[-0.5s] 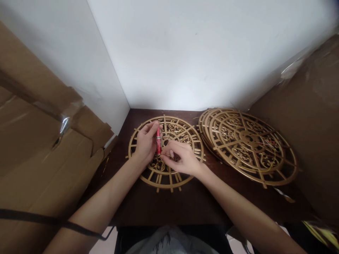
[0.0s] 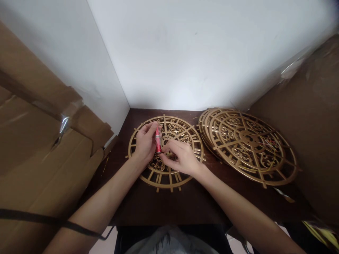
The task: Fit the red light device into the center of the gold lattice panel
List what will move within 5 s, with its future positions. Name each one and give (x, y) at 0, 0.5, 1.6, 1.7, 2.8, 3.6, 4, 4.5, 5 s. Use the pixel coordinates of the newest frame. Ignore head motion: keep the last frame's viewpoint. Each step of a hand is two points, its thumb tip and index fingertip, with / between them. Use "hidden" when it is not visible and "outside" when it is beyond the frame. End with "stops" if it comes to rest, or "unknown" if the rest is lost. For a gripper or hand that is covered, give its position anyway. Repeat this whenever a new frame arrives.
right hand: (163, 154)/(165, 155) (166, 152)/(170, 159) (170, 152)/(176, 159) (169, 152)/(175, 159) (169, 153)/(174, 160) stops

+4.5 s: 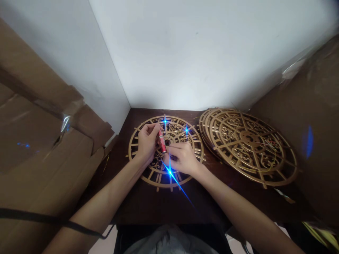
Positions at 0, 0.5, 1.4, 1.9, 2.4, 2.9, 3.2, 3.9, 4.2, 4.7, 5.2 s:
right hand: (167, 153)/(171, 160) (167, 152)/(173, 160) (180, 138)/(174, 138) (171, 142)/(164, 136) (167, 145)/(164, 141) (173, 142)/(167, 142) (168, 145)/(164, 141) (168, 145)/(168, 147) (170, 140)/(171, 144) (181, 131)/(179, 132) (165, 146)/(162, 148)

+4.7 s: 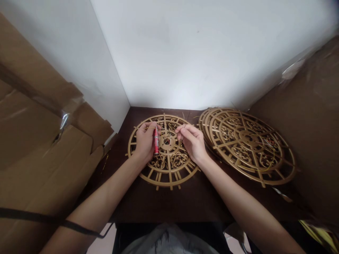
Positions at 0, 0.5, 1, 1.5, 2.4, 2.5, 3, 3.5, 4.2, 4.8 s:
red cylindrical battery light device: (156, 140) (157, 141) (156, 141) (159, 144) (159, 150) (158, 151) (158, 154) (157, 149) stops
left hand: (158, 123)/(155, 126) (158, 123)/(155, 125) (159, 123)/(156, 122) (168, 125)/(172, 124) (181, 140)/(186, 138) (181, 141)/(186, 138) (175, 134)/(175, 136) (172, 132)/(169, 133) (171, 130)/(167, 134) (172, 132)/(172, 132)
right hand: (181, 130)/(179, 131) (165, 144)/(162, 147) (167, 139)/(165, 142) (171, 136)/(170, 143) (177, 137)/(175, 144) (176, 139)/(174, 145) (174, 137)/(173, 134) (172, 135)/(171, 143) (174, 134)/(170, 133) (176, 133)/(174, 133)

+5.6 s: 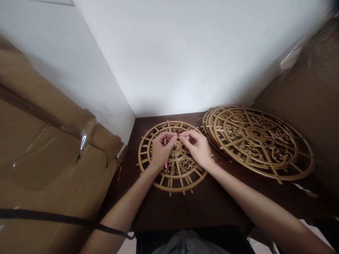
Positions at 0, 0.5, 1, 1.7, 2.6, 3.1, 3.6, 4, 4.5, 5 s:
red cylindrical battery light device: (166, 157) (166, 157) (166, 157) (166, 159) (171, 151) (169, 151) (171, 152) stops
left hand: (177, 137)/(176, 136) (178, 137)/(177, 137) (177, 137)/(176, 139) (178, 137)/(177, 141) (172, 133)/(171, 131) (174, 133)/(174, 133) (178, 136)/(177, 134) stops

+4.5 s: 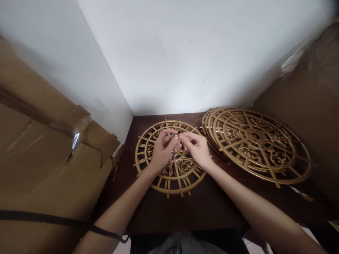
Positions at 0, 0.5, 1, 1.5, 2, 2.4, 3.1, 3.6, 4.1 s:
red cylindrical battery light device: (172, 154) (172, 154) (171, 156) (167, 152) (165, 151) (166, 151) (161, 146) stops
left hand: (179, 138)/(178, 134) (179, 139)/(177, 136) (179, 139)/(176, 137) (170, 132)/(167, 133) (168, 131)/(165, 132) (168, 131)/(166, 132) (163, 130)/(160, 133) stops
right hand: (179, 137)/(177, 139) (179, 137)/(176, 138) (180, 137)/(176, 140) (187, 137)/(182, 139) (175, 156)/(169, 157) (168, 163)/(166, 161) (169, 160)/(165, 157) (170, 158)/(168, 159) (169, 160)/(174, 164)

